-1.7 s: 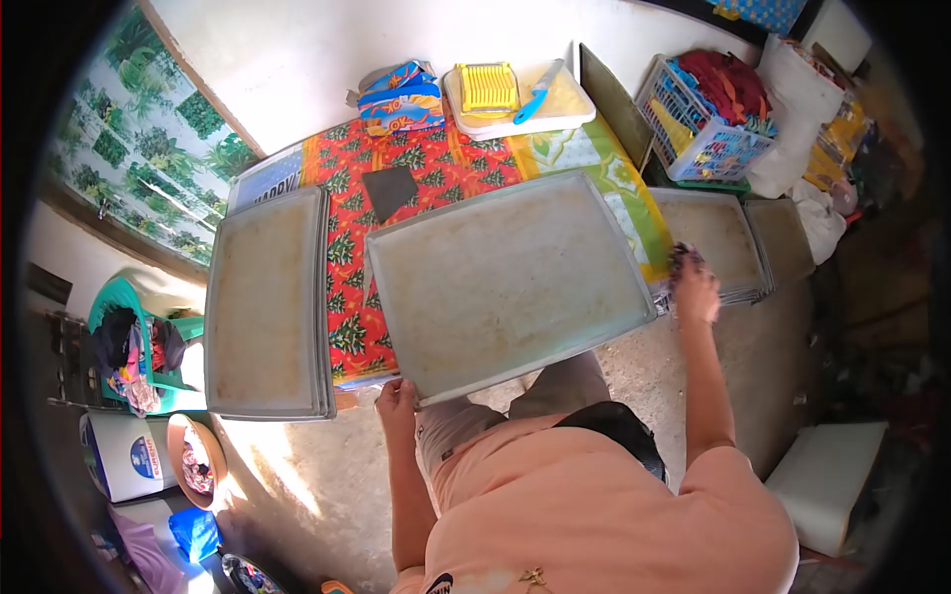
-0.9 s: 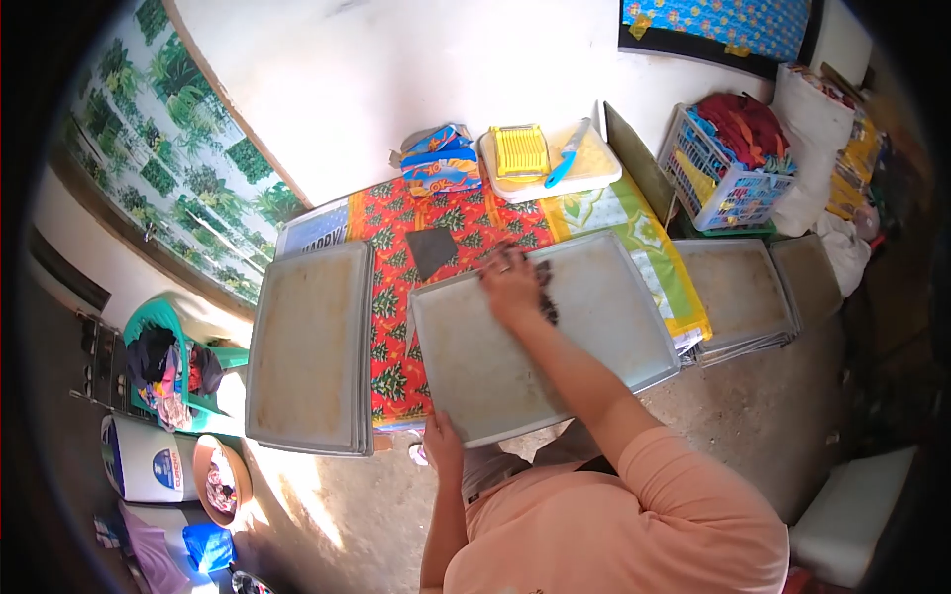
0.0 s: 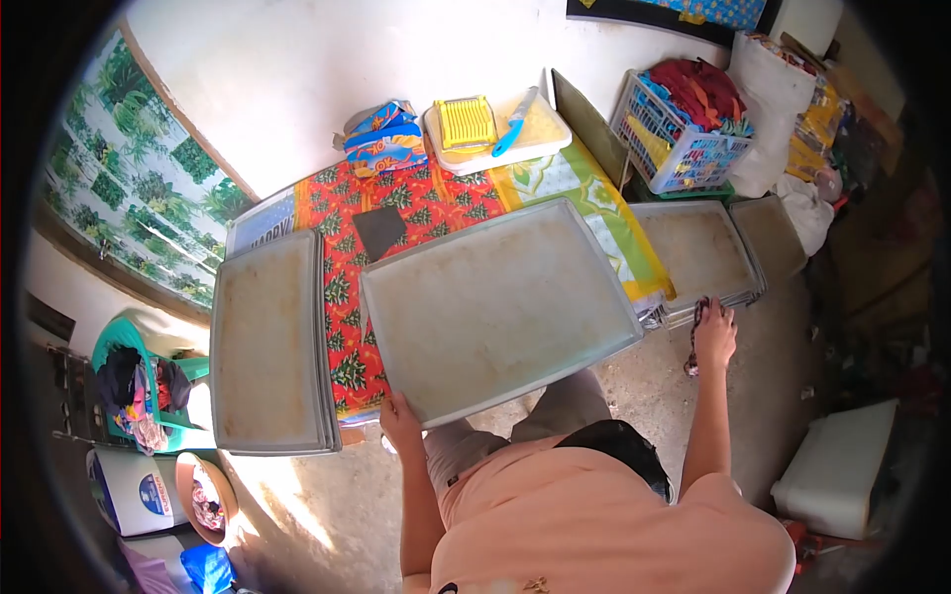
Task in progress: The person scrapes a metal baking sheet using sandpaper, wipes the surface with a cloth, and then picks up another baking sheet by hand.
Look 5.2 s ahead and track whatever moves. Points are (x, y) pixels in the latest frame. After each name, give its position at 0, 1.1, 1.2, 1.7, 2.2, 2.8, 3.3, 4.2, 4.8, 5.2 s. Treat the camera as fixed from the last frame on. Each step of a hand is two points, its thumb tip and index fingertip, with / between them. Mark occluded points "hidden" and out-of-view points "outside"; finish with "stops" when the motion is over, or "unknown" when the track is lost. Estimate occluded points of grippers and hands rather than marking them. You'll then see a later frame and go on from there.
dark floral cloth: (698, 330) (624, 254) stops
dark gray sandpaper scraper: (379, 229) (379, 229) (379, 229) (374, 219) (370, 218) (384, 224) (539, 241) (541, 238) stops
left hand: (396, 391)/(402, 400) (382, 275)/(359, 270) (391, 247)/(365, 246) (412, 225)/(375, 201) (409, 210)/(375, 194) (413, 203)/(386, 184) (550, 258)/(553, 244) (564, 250)/(564, 237) (567, 245)/(565, 230) (568, 240)/(565, 225)
right hand: (703, 310)/(712, 295) (593, 255)/(606, 228) stops

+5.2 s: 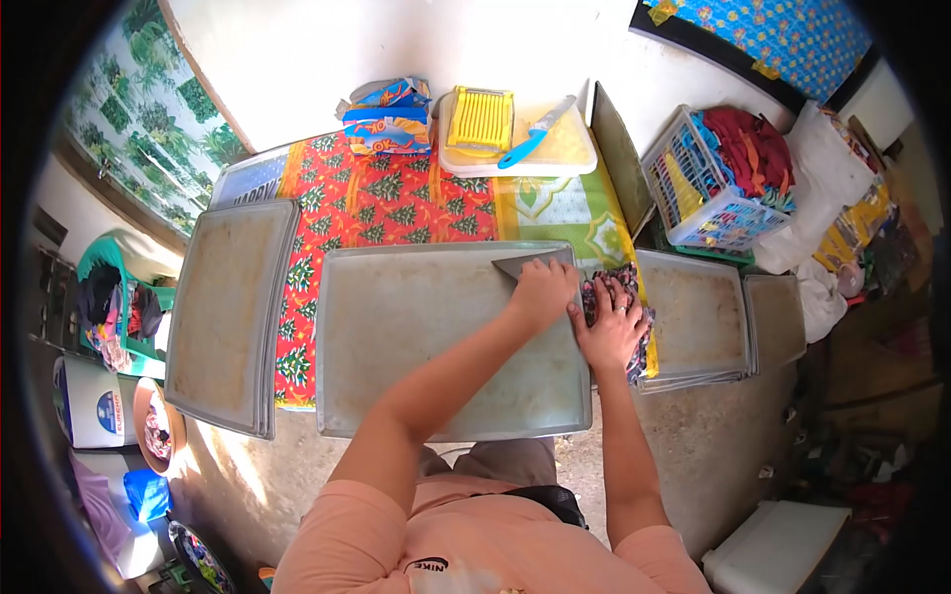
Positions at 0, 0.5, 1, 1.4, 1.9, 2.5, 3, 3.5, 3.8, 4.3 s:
dark gray sandpaper scraper: (530, 267) (530, 269) (528, 267) (529, 267) (525, 268) (529, 269) (466, 277) (430, 282) stops
left hand: (557, 285)/(558, 268) (555, 285)/(557, 267) (553, 286)/(555, 268) (555, 283)/(556, 267) (552, 291)/(553, 273) (556, 290)/(557, 272) (494, 289)/(494, 271) (454, 290)/(456, 274) stops

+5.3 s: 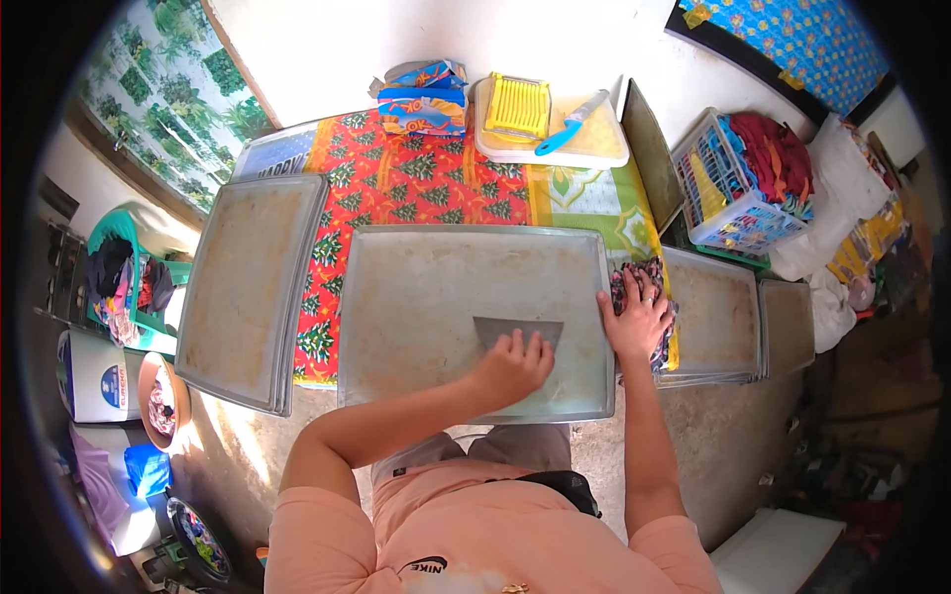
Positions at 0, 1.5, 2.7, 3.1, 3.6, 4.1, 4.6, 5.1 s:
dark gray sandpaper scraper: (517, 336) (523, 327) (521, 320) (524, 322) (521, 321) (516, 322) (511, 318) (517, 307)
left hand: (531, 363)/(540, 343) (540, 347)/(550, 331) (540, 344)/(548, 327) (542, 340)/(550, 323) (539, 340)/(547, 323) (535, 341)/(541, 327) (531, 337)/(535, 324) (538, 329)/(542, 314)

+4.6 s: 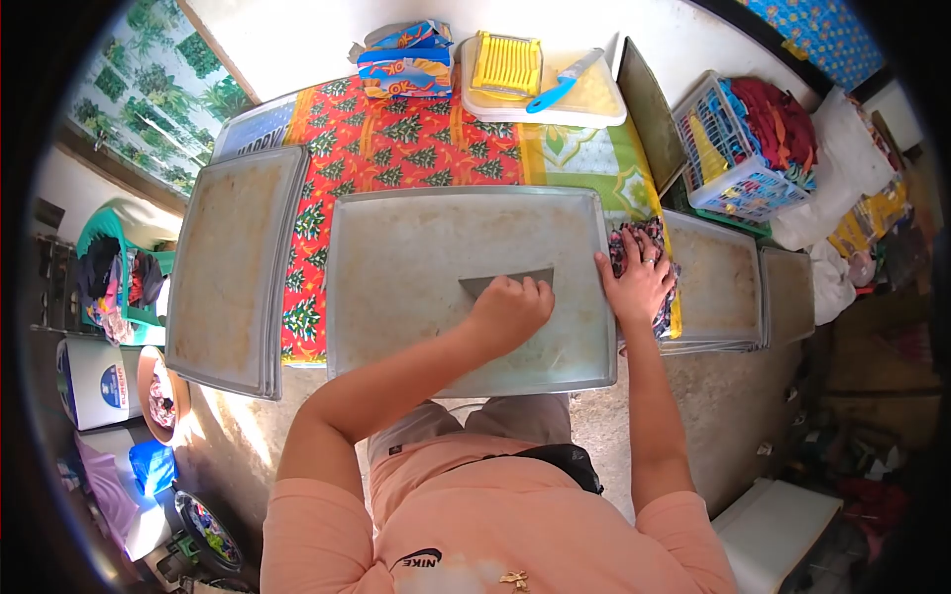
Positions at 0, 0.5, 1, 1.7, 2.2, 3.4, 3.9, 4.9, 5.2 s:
dark gray sandpaper scraper: (505, 284) (511, 272) (516, 269) (528, 251) (521, 231) (449, 233) (417, 239) (416, 344) (411, 386)
left hand: (527, 304)/(531, 290) (534, 295)/(538, 279) (540, 292)/(544, 279) (555, 272)/(555, 262) (552, 249)/(552, 238) (474, 240)/(477, 228) (434, 246)/(440, 230) (426, 369)/(442, 344) (429, 412)/(436, 390)

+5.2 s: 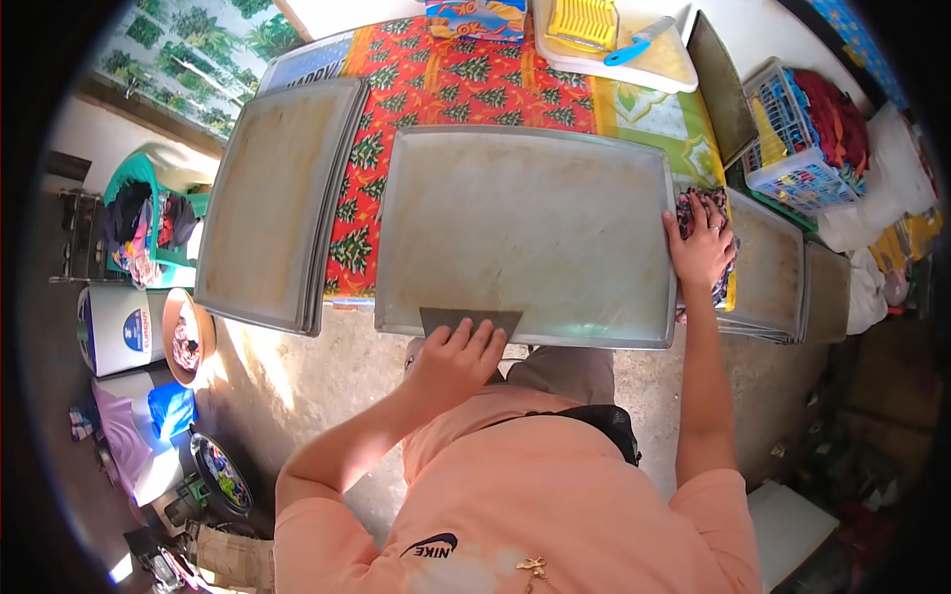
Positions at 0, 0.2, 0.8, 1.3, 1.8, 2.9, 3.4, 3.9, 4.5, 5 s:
dark gray sandpaper scraper: (470, 325) (470, 329) (477, 327) (479, 331) (482, 333) (495, 307) (460, 305) (500, 305) (545, 332) (553, 320)
left hand: (485, 355)/(496, 332) (487, 353)/(498, 329) (497, 354)/(505, 331) (499, 356)/(507, 333) (503, 362)/(511, 338) (512, 330)/(524, 306) (423, 298)/(436, 285) (481, 332)/(492, 301) (466, 354)/(463, 342) (460, 341)/(455, 302)
right hand: (668, 216)/(696, 196) (667, 215)/(696, 196) (667, 216)/(695, 197) (666, 216)/(695, 195) (666, 216)/(695, 196) (667, 216)/(699, 195) (498, 355)/(503, 290) (500, 373)/(493, 321) (563, 360)/(545, 327) (560, 345)/(534, 312)

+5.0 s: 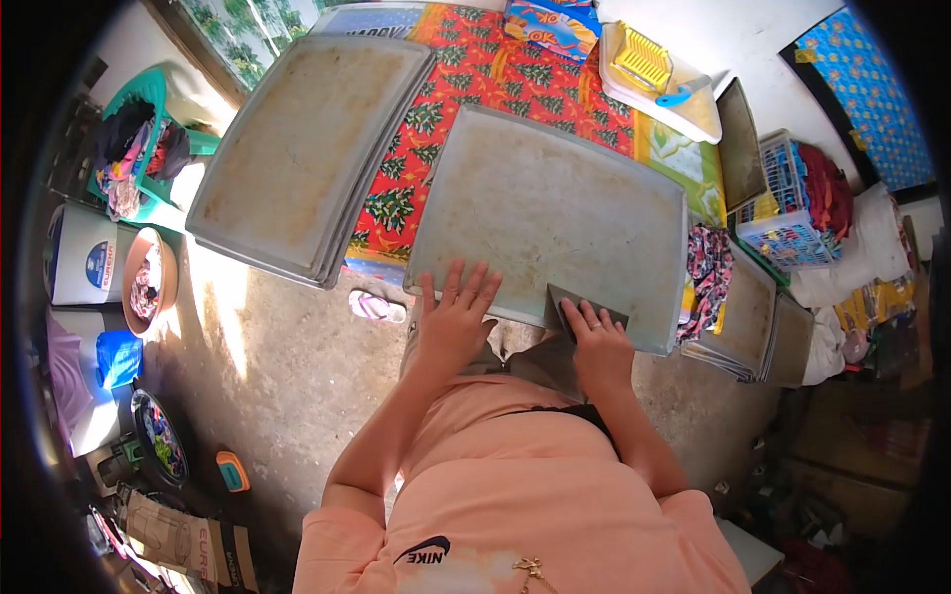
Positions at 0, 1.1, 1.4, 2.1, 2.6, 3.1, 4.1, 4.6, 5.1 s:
dark gray sandpaper scraper: (582, 312) (576, 312) (574, 303) (568, 304) (558, 304) (555, 313) (498, 287) (551, 283) (616, 226)
left hand: (489, 319)/(497, 278) (477, 309)/(497, 278) (478, 308)/(498, 279) (477, 309)/(495, 275) (463, 310)/(477, 273) unknown
right hand: (584, 336)/(567, 301) (583, 333)/(564, 304) (581, 323)/(562, 294) (573, 325)/(553, 296) (564, 319)/(546, 292) (557, 332)/(538, 304) (500, 303)/(484, 275) (551, 295)/(537, 265) (612, 238)/(604, 215)

